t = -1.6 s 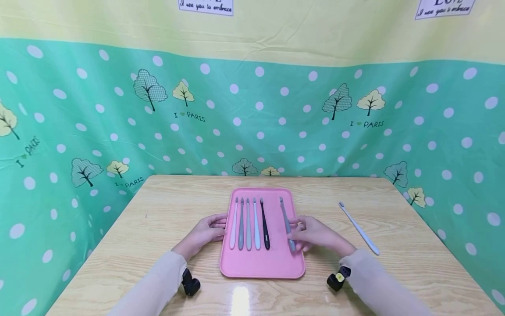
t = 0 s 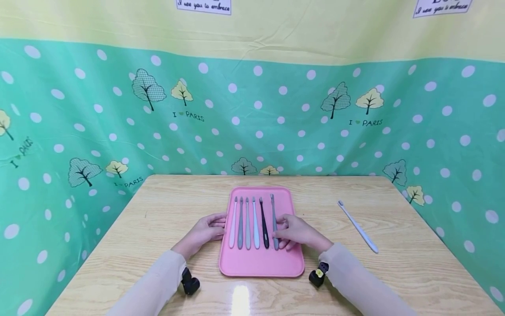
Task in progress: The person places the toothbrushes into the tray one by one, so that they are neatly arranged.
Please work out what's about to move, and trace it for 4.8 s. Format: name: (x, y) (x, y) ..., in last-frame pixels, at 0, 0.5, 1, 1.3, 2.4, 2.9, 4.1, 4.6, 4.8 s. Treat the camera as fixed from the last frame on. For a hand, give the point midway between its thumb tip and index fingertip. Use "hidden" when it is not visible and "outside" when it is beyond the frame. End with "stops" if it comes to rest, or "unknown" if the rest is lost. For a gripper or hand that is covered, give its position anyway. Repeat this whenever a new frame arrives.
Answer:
right hand: (271, 229) (271, 229) (271, 228) (271, 228) (275, 228) (288, 225) (343, 223) (359, 224) (364, 226)

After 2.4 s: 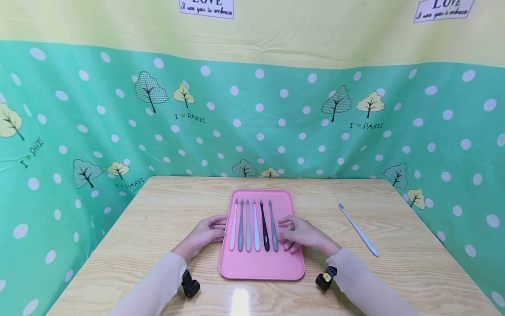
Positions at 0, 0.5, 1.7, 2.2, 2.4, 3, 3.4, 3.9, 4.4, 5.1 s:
right hand: (276, 230) (288, 227) (344, 225) (360, 226) (365, 228) (367, 236) (367, 238) (366, 240) stops

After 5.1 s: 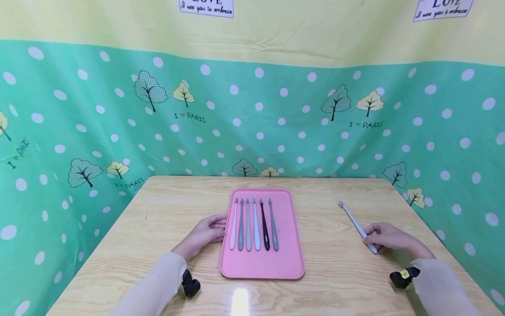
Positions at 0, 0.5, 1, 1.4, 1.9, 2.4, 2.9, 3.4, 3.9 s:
light blue toothbrush: (357, 227) (351, 225) (342, 221) (330, 220) (319, 219) (308, 218) (297, 221) (287, 223) (284, 223)
right hand: (364, 241) (355, 239) (343, 235) (332, 233) (320, 232) (310, 231) (298, 231) (288, 232) (283, 232)

